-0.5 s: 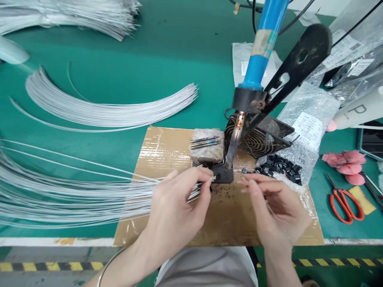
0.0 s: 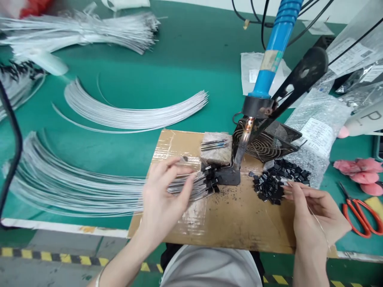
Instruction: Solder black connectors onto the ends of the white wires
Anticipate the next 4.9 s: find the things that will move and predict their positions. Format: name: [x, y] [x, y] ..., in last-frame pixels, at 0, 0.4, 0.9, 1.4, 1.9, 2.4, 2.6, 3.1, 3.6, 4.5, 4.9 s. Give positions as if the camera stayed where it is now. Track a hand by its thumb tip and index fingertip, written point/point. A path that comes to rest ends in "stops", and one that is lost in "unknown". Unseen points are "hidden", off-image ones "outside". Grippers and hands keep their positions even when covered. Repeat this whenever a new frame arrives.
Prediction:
pair of white wires: hidden hidden [119, 126] [108, 155] [126, 172] [126, 173] [126, 170] [130, 166] [127, 174] [127, 181] [128, 181]
thin silver solder wire: [315, 218] [316, 218] [313, 217] [325, 234] [262, 236] [261, 232] [261, 231] [252, 222] [263, 213] [261, 223] [265, 223]
left hand: [151, 167]/[154, 170] [145, 115]/[142, 117] [129, 100]/[130, 107] [136, 173]/[131, 185] [161, 201]/[155, 217] [159, 198]/[155, 213] [158, 199]/[152, 215] [181, 205]/[187, 211] [188, 197]/[186, 209] [187, 197]/[184, 210] [188, 198]/[184, 215]
right hand: [256, 179]/[260, 189] [256, 179]/[259, 188] [254, 179]/[259, 188] [271, 190]/[257, 194] [192, 210]/[194, 226] [191, 208]/[193, 222] [193, 210]/[196, 223] [197, 206]/[197, 219] [225, 192]/[201, 197] [198, 201]/[193, 202] [200, 202]/[195, 206]

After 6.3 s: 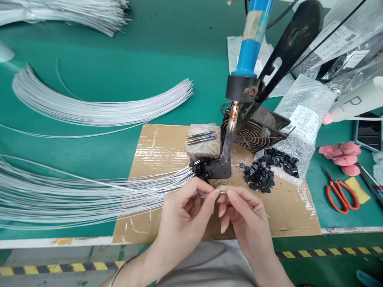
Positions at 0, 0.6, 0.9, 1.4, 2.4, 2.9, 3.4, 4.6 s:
small black connector: hidden hidden hidden hidden hidden [274, 188] hidden [225, 195]
thin silver solder wire: [253, 207] [252, 209] [252, 210] [255, 207] [257, 201] [312, 220] hidden [267, 214]
left hand: [177, 189]/[180, 202] [177, 186]/[178, 199] [176, 189]/[181, 201] [173, 191]/[181, 202] [176, 188]/[180, 197] [174, 185]/[179, 190] [175, 186]/[180, 192] [180, 189]/[184, 200]
right hand: [194, 189]/[185, 190] [189, 190]/[184, 189] [188, 191]/[185, 192] [191, 192]/[190, 198] [190, 189]/[185, 190] [239, 182]/[239, 176] unknown

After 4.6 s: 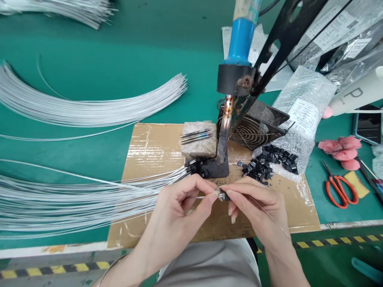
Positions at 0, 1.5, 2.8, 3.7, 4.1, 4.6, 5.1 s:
pair of white wires: [107, 183] [107, 181] [106, 172] stops
small black connector: [224, 195] [222, 185] [215, 167] stops
thin silver solder wire: [268, 215] [253, 205] [245, 197] stops
left hand: [177, 190]/[181, 201] [176, 182]/[178, 191] [172, 168]/[175, 175] stops
right hand: [191, 189]/[186, 185] [243, 183]/[222, 190] [196, 180]/[202, 192] stops

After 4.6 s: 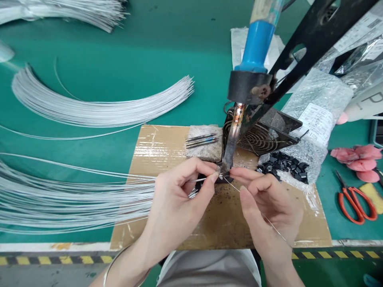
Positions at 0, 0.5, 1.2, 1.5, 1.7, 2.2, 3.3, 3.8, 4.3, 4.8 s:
thin silver solder wire: [259, 210] [257, 211] [258, 211] [258, 211] [258, 212] [258, 212] [256, 218] stops

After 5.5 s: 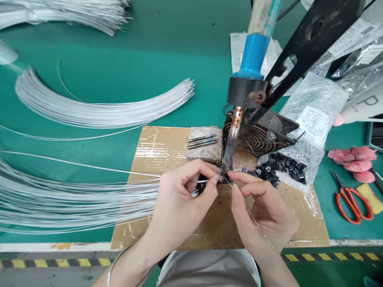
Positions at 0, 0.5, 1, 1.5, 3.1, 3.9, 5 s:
thin silver solder wire: [250, 213] [251, 214] [251, 214] [251, 215] [323, 218] [322, 220] hidden
left hand: [178, 174]/[182, 182] [178, 176]/[182, 184] [177, 176]/[182, 185] [177, 176]/[183, 184] [129, 112]/[128, 113] [116, 110]/[118, 114] [138, 117]/[135, 106]
right hand: [197, 187]/[200, 198] [196, 187]/[199, 197] [196, 187]/[198, 197] [196, 188]/[199, 199] [269, 179]/[268, 189] [267, 180]/[267, 191] unknown

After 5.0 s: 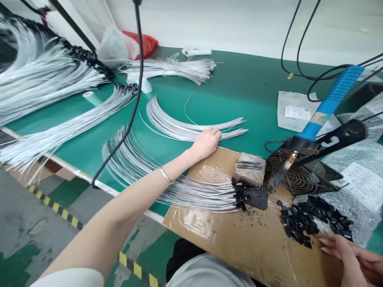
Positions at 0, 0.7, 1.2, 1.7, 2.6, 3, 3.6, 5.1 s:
pair of white wires: hidden hidden [162, 137] [165, 161] [177, 178] [176, 179] [181, 175] [177, 175]
thin silver solder wire: hidden hidden hidden hidden outside [297, 284] [292, 280] [295, 252]
left hand: [187, 140]/[187, 132] [181, 139]/[180, 133] [172, 131]/[175, 136] [171, 183]/[164, 195] [189, 215]/[185, 226] [191, 216]/[184, 228] [206, 230]/[208, 237] [213, 209]/[214, 220]

